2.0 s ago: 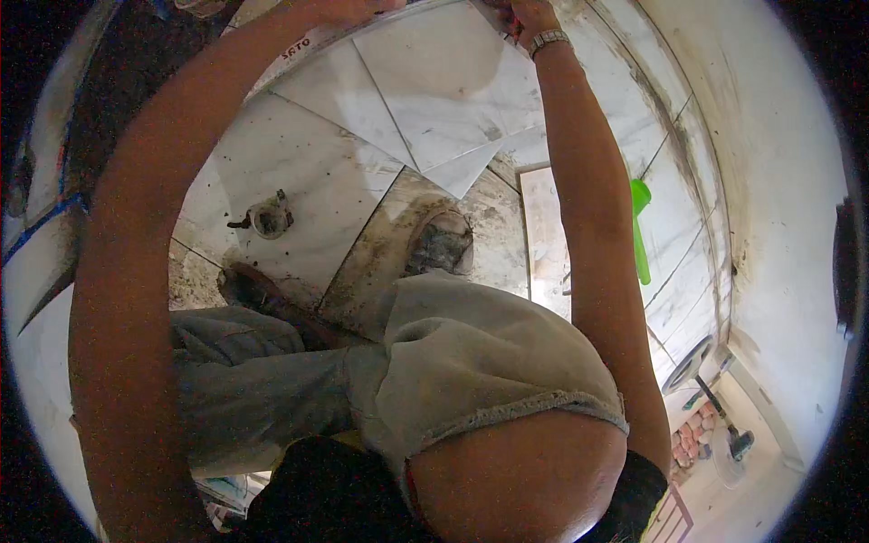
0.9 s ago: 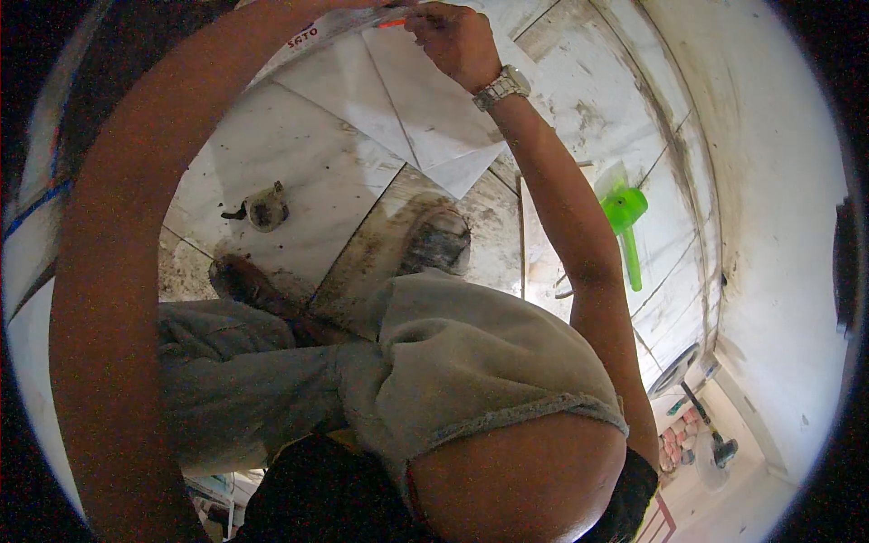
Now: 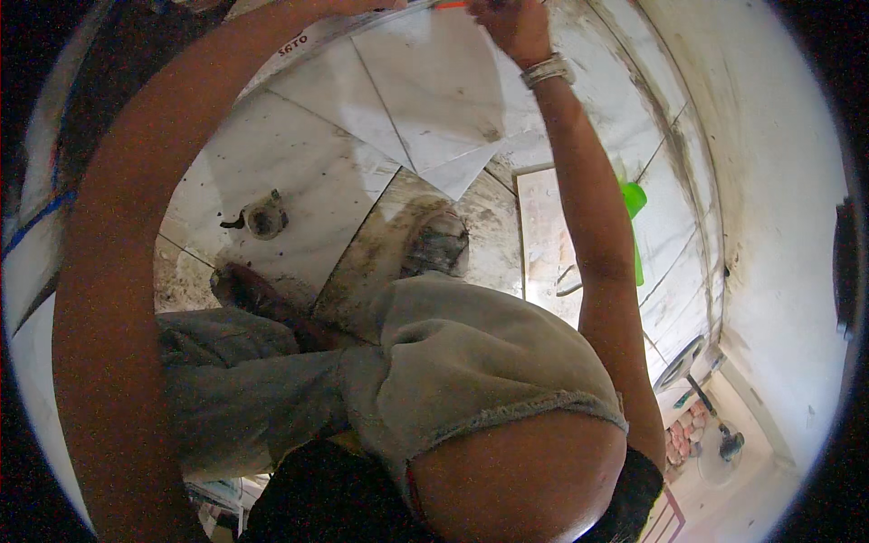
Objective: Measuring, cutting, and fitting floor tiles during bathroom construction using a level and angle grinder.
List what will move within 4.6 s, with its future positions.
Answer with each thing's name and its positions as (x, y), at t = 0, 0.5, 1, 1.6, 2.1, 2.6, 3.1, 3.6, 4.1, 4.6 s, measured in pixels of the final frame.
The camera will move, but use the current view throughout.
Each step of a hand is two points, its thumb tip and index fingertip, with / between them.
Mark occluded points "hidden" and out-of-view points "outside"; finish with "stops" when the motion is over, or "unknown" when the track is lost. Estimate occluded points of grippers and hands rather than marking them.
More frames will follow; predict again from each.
silver spirit level: (387, 14) (367, 19) (357, 23) (352, 21) (402, 4) (421, 3) (426, 3) (372, 18) (407, 9) (368, 20)
orange pencil: (451, 5) (395, 23) (378, 26) (362, 34) (518, 8) (514, 8) (516, 9) (384, 26) (464, 2) (388, 25)
right hand: (474, 3)/(479, 1) (416, 27)/(415, 24) (394, 22)/(388, 13) (374, 34)/(378, 29) (519, 19)/(515, 13) (501, 1)/outside (504, 2)/(498, 1) (408, 29)/(404, 20) (487, 1)/(492, 3) (410, 24)/(398, 6)

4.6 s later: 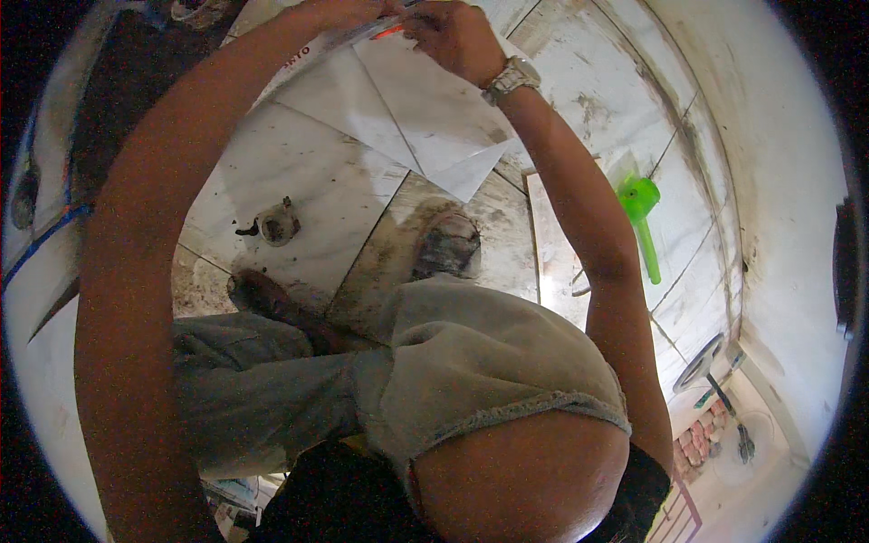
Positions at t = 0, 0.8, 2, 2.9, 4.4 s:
silver spirit level: (369, 27) (355, 31) (483, 103) (667, 139) (647, 187)
orange pencil: (388, 31) (367, 37) (514, 4) (696, 137) hidden
tape measure: (277, 223) (277, 223) (277, 223) (277, 223) (278, 175)
left hand: (395, 14)/outside (408, 15)/outside (438, 133)/(461, 91) (357, 146)/(399, 131) (280, 205)/(292, 160)
right hand: (409, 29)/(396, 12) (382, 32)/(373, 21) (508, 75)/(505, 38) (676, 169)/(681, 154) unknown

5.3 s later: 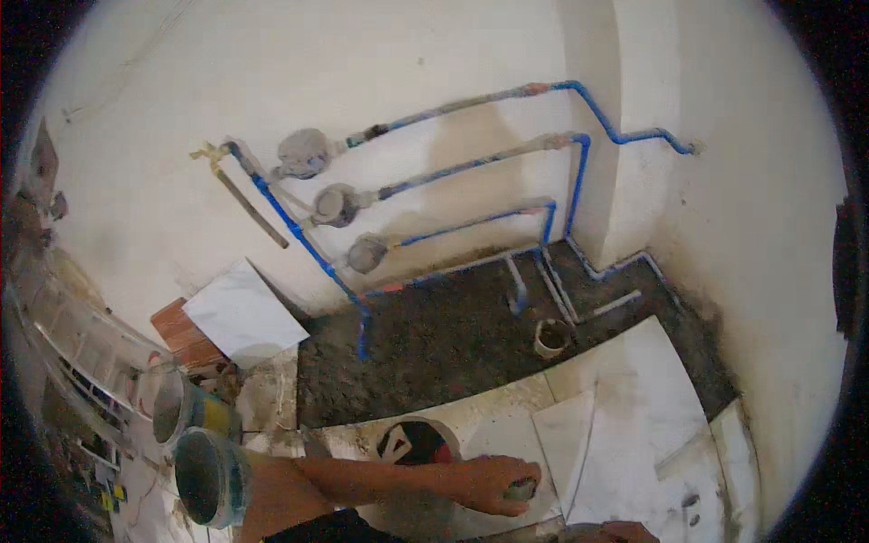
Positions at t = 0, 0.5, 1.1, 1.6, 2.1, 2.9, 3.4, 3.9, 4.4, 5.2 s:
tape measure: (520, 489) (457, 508) hidden hidden hidden hidden hidden hidden hidden hidden
pair of white marble tiles: (604, 455) (604, 455) (604, 455) (604, 455) (604, 455) (604, 455) (604, 455) (604, 455) (604, 455) (580, 476)
left hand: (525, 513)/(540, 487) (462, 532)/(458, 503) unknown
right hand: outside/(622, 531) outside unknown

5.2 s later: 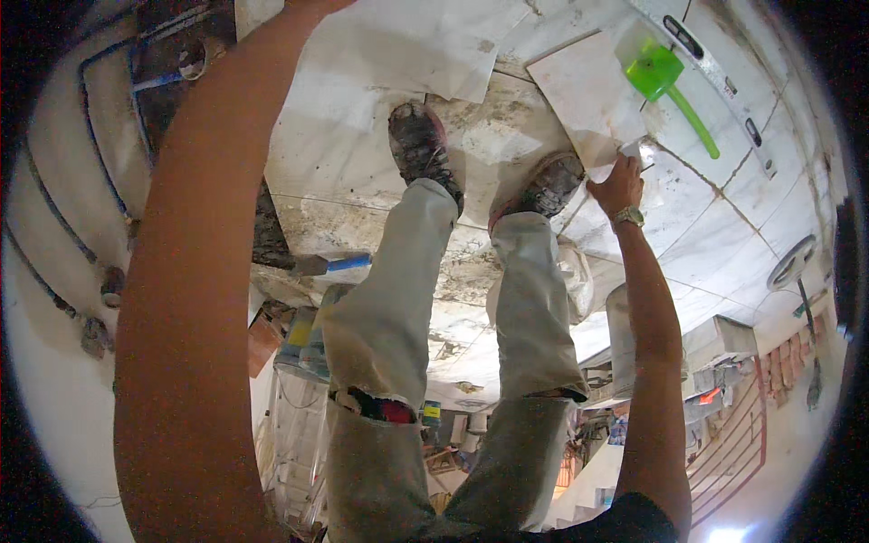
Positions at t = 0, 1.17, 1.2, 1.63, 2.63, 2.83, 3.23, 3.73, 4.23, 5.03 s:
notched cut tile: (591, 98) (393, 47) (388, 46) (396, 49) (481, 120) (518, 498) hidden outside (736, 524) outside
pair of white marble tiles: (407, 48) (369, 12) (369, 10) (402, 11) (457, 49) (600, 384) hidden hidden (738, 510) (587, 540)
left hand: outside (311, 28)/(278, 27) (309, 29)/(275, 28) (304, 53)/(284, 52) (253, 117)/(261, 108) (121, 338)/(160, 274) unknown
right hand: (591, 183)/(618, 158) (411, 67)/(412, 44) (411, 69)/(411, 46) (481, 86)/(509, 81) (569, 116)/(579, 133) (675, 423)/(647, 354) outside outside/(689, 512) (700, 515)/(694, 492) outside/(541, 530)

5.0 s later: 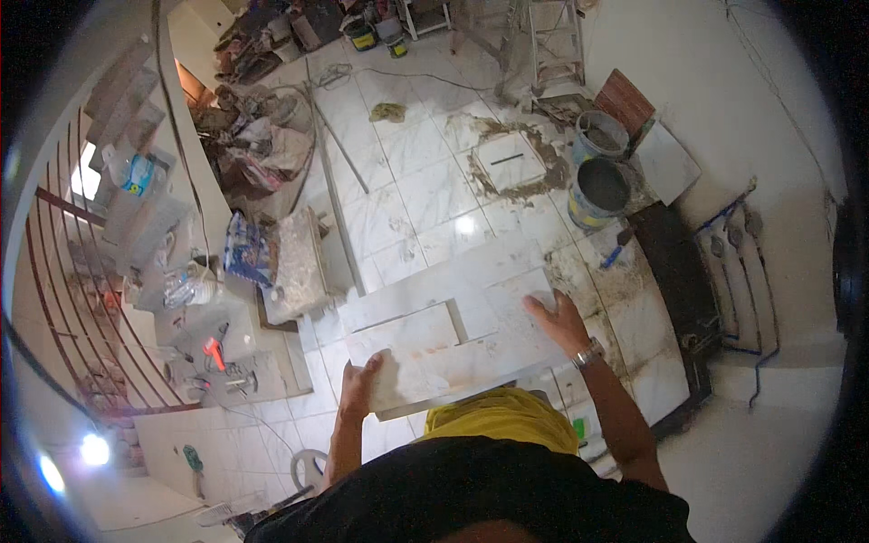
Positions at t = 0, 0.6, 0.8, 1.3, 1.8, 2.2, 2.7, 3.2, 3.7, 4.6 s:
notched cut tile: (455, 346) (402, 171) (376, 118) (326, 71) (308, 46) (305, 30) (283, 28) (279, 19) (260, 31) (214, 58)
pair of white marble tiles: (437, 292) (391, 137) (362, 94) (307, 65) (295, 44) (295, 27) (271, 30) (270, 20) (248, 37) (206, 63)
left hand: (379, 356)/(387, 360) (342, 178)/(343, 186) (322, 131)/(324, 138) (294, 87)/(296, 97) (279, 62)/(280, 72) (279, 41)/(280, 48) (266, 37)/(266, 44) (263, 27)/(264, 32) (251, 35)/(251, 41) (208, 62)/(206, 67)
right hand: (526, 304)/(548, 293) (464, 135)/(475, 145) (432, 82)/(438, 93) (351, 41)/(361, 48) (327, 24)/(334, 29) (324, 11)/(329, 16) (294, 16)/(297, 20) (291, 5)/(294, 8) (263, 25)/(266, 27) (219, 52)/(222, 55)

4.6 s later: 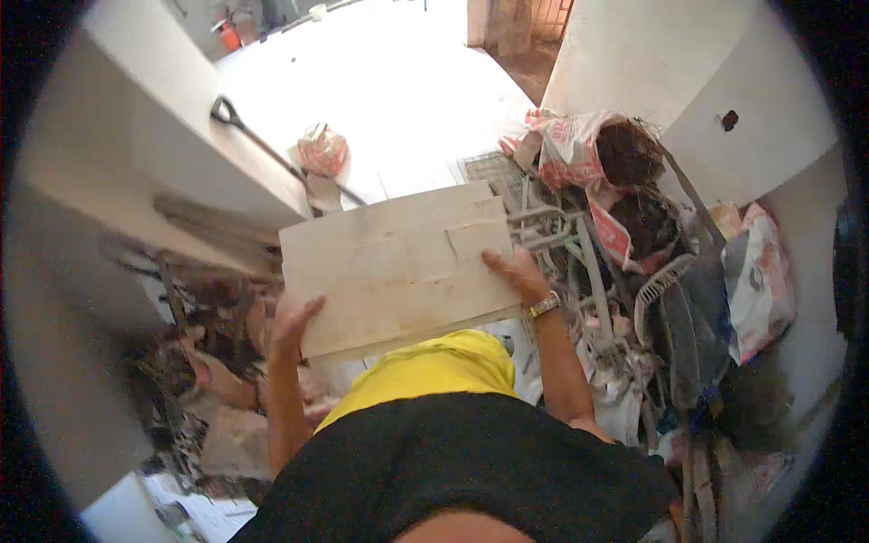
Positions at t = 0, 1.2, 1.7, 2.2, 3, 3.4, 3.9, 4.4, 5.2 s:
notched cut tile: (405, 278) outside outside (458, 3) (476, 31) (461, 47) (412, 42) (420, 41) (413, 37)
pair of white marble tiles: (391, 217) (413, 1) outside (481, 1) (491, 7) (495, 35) (488, 60) (469, 52) (469, 69)
left hand: (319, 305)/(313, 286) (409, 1)/(412, 4) outside outside/(455, 7) (471, 26)/(474, 33) (459, 44)/(461, 48) (410, 36)/(411, 42) stops
right hand: (486, 257)/(489, 253) (461, 14)/(463, 21) outside outside/(483, 8) (487, 6)/(495, 10) (493, 31)/(502, 36) (488, 59)/(495, 65) (468, 53)/(474, 58) (465, 70)/(472, 79)

